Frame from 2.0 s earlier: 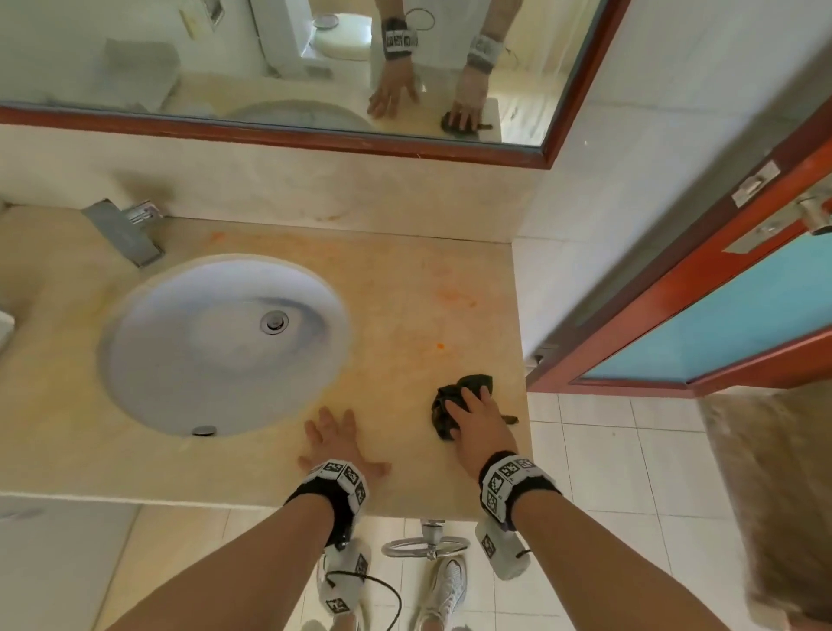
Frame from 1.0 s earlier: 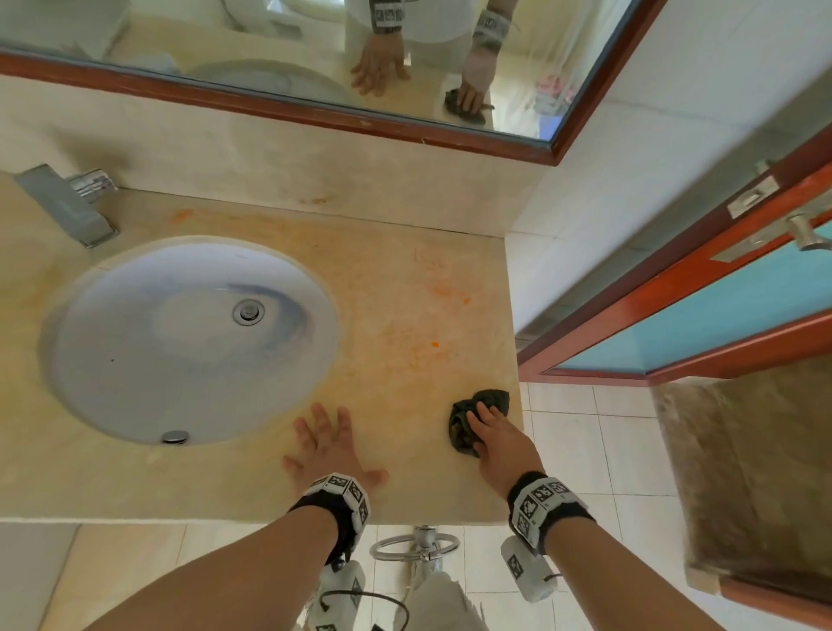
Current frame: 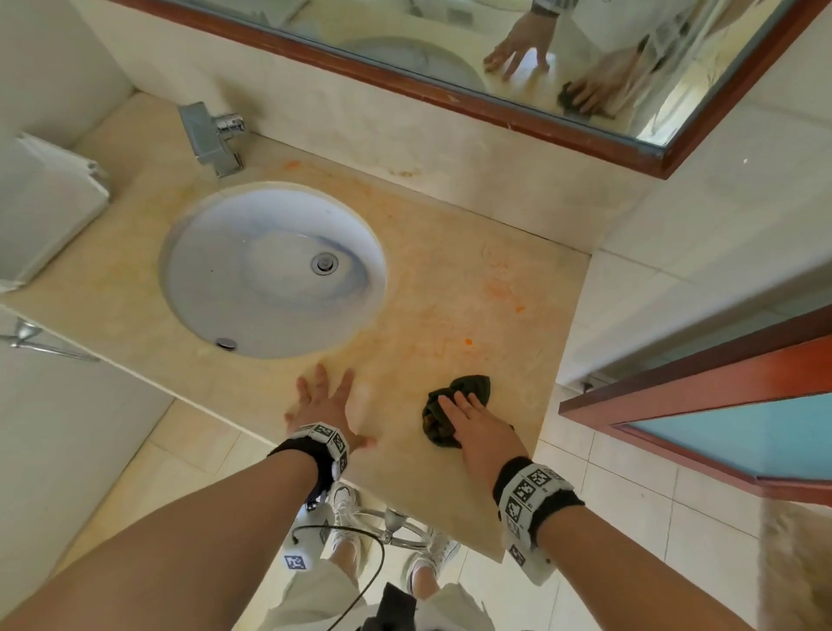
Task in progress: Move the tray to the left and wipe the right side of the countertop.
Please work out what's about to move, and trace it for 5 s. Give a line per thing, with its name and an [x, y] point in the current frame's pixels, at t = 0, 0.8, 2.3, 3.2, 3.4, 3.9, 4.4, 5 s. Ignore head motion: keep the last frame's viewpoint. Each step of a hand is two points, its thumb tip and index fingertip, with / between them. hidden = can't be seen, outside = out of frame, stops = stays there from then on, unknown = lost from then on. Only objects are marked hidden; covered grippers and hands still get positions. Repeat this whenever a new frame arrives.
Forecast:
dark green cleaning cloth: [454, 409] [450, 396] [389, 329] [395, 329] [410, 330] [517, 356] [490, 439] [532, 373]
left hand: [375, 444]/[347, 367] [375, 444]/[343, 365] [376, 444]/[329, 361] [376, 444]/[331, 359] [376, 443]/[332, 357] [377, 444]/[333, 355] [427, 453]/[416, 365] [427, 452]/[416, 365]
right hand: [471, 433]/[442, 390] [457, 419]/[438, 388] [405, 351]/[379, 321] [410, 348]/[388, 317] [424, 353]/[399, 321] [518, 384]/[507, 347] [500, 471]/[478, 429] [542, 400]/[522, 364]

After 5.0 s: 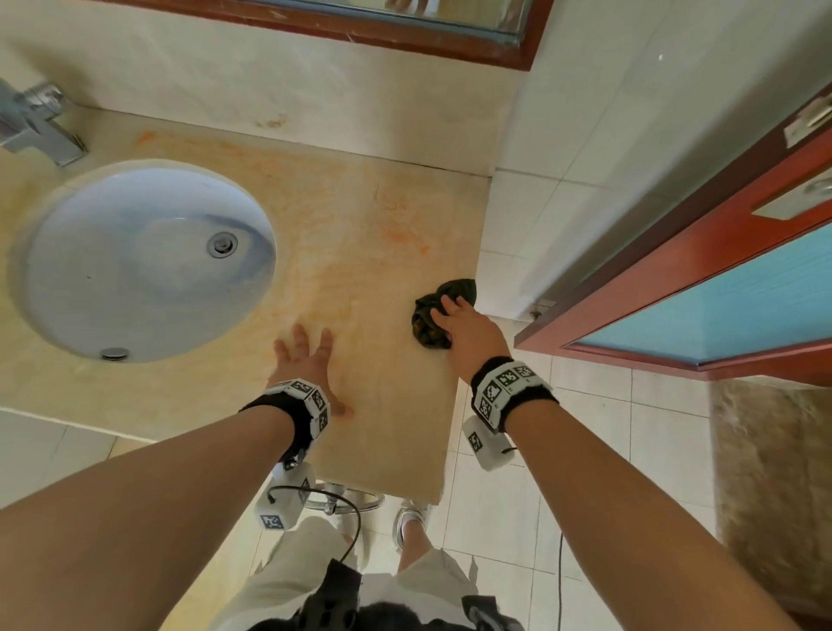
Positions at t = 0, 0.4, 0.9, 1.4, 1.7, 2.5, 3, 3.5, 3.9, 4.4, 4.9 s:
dark green cleaning cloth: [442, 312] [414, 433] [444, 331] [423, 444] [436, 371] [433, 425] [427, 453] [437, 461] [437, 398] [428, 430] [452, 296]
right hand: [455, 337]/[431, 305] [427, 467]/[402, 429] [455, 357]/[436, 324] [434, 476]/[419, 427] [445, 394]/[431, 362] [445, 453]/[435, 427] [437, 476]/[432, 446] [446, 487]/[441, 457] [444, 420]/[445, 391] [443, 455]/[427, 420] [463, 312]/[449, 287]

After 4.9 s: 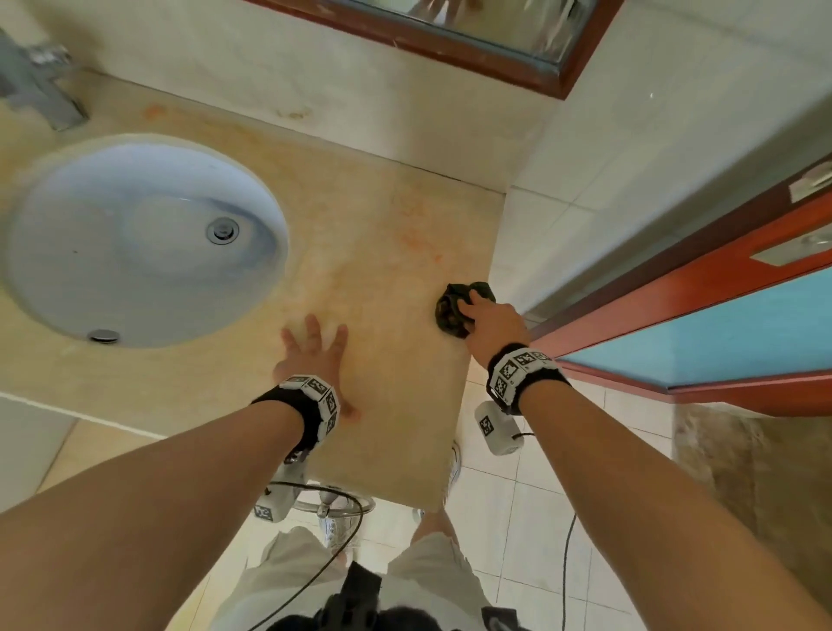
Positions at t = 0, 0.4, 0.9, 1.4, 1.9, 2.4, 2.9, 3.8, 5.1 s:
dark green cleaning cloth: [463, 308] [427, 381] [449, 273] [412, 317] [315, 260] [435, 263] [309, 253] [308, 251] [296, 231]
left hand: [357, 420]/[342, 324] [355, 420]/[340, 323] [357, 418]/[317, 327] [344, 373]/[278, 307] [345, 374]/[279, 305] [345, 370]/[278, 302] [345, 373]/[280, 303] [347, 370]/[279, 301] [370, 341]/[281, 301]
right hand: [474, 325]/[460, 299] [446, 406]/[417, 379] [461, 295]/[439, 271] [433, 340]/[399, 312] [342, 279]/[303, 258] [447, 281]/[425, 258] [336, 271]/[298, 251] [328, 272]/[298, 244] [323, 248]/[286, 234]

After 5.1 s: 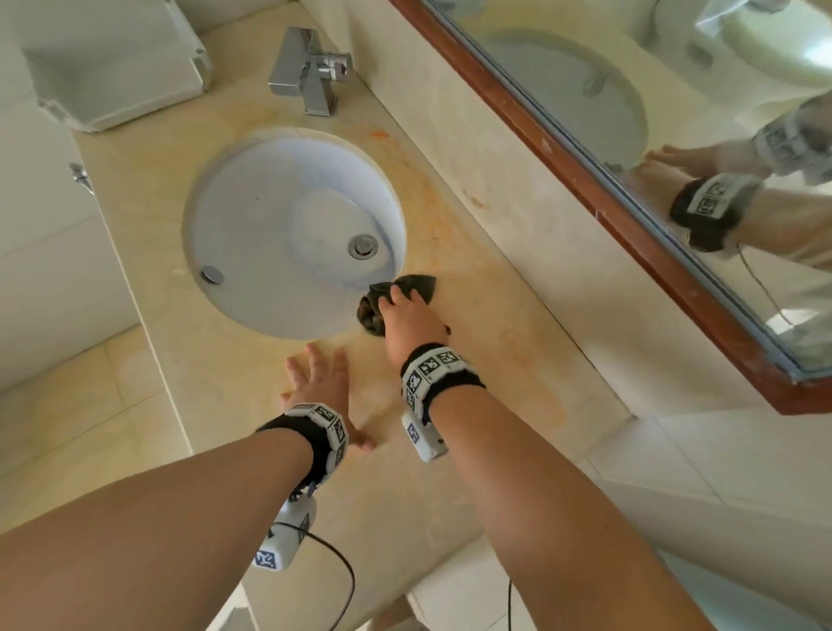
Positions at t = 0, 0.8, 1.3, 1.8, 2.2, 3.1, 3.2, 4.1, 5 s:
dark green cleaning cloth: [393, 302] [497, 368] [424, 298] [547, 417] [548, 350] [573, 412] [586, 399] [471, 440] [500, 450]
right hand: [402, 333]/[384, 297] [501, 400]/[488, 357] [434, 322]/[417, 290] [540, 446]/[535, 402] [554, 373]/[541, 338] [551, 431]/[562, 400] [571, 414]/[581, 388] [467, 446]/[478, 428] [487, 478]/[487, 438]

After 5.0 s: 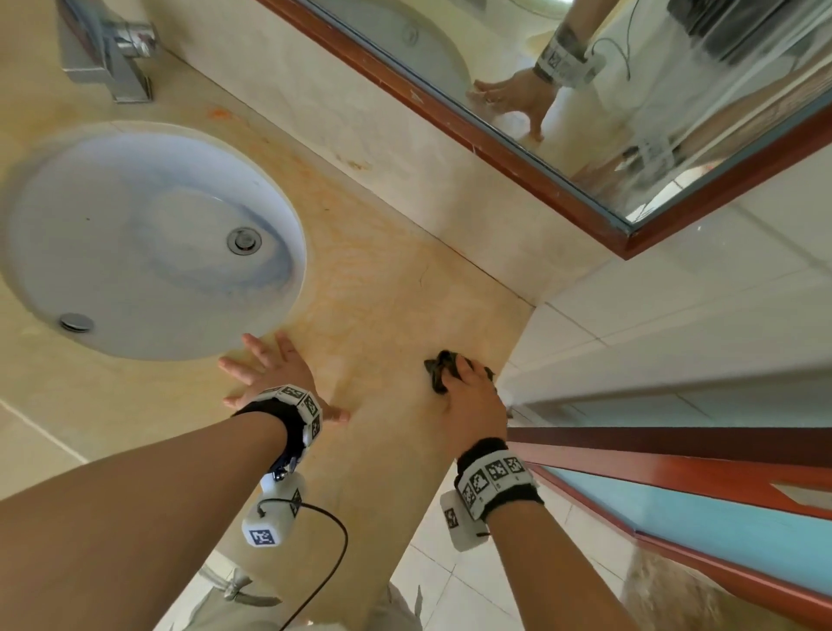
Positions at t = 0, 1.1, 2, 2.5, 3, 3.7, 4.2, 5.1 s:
dark green cleaning cloth: [454, 371] [476, 301] [335, 396] [308, 398] [347, 270] [310, 339] [402, 230] [377, 209]
left hand: [359, 415]/[275, 333] [354, 417]/[277, 330] [220, 440]/[244, 367] [187, 398]/[230, 373] [173, 250]/[196, 236] [274, 221]/[309, 198] [283, 219]/[312, 203] [257, 222]/[311, 202]
right hand: [453, 396]/[439, 367] [481, 328]/[473, 307] [314, 412]/[330, 381] [293, 434]/[304, 380] [333, 298]/[341, 264] [283, 359]/[309, 328] [389, 251]/[396, 226] [371, 233]/[373, 204]

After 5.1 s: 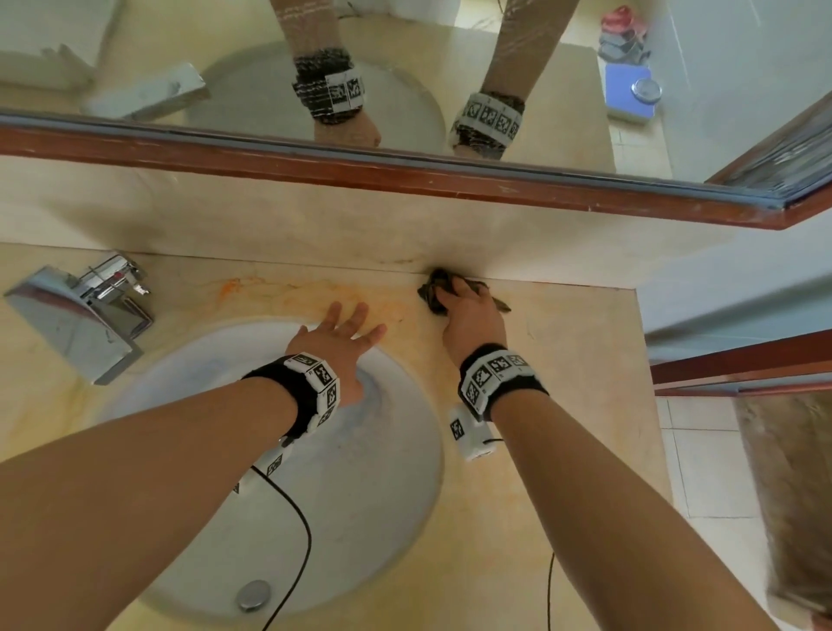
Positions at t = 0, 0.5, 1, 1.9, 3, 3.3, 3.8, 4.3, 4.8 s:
dark green cleaning cloth: [449, 291] [474, 410] [433, 287] [399, 337] [348, 281] [242, 292] [339, 299] [239, 273] [274, 298]
left hand: [351, 382]/[382, 324] [353, 383]/[383, 322] [353, 382]/[378, 323] [82, 396]/[64, 362] [75, 410]/[66, 363] stops
right hand: [462, 320]/[438, 287] [480, 460]/[455, 419] [446, 311]/[426, 279] [408, 367]/[392, 330] [352, 306]/[341, 276] [251, 321]/[235, 290] [342, 329]/[326, 296] [239, 300]/[231, 275] [275, 327]/[255, 296]

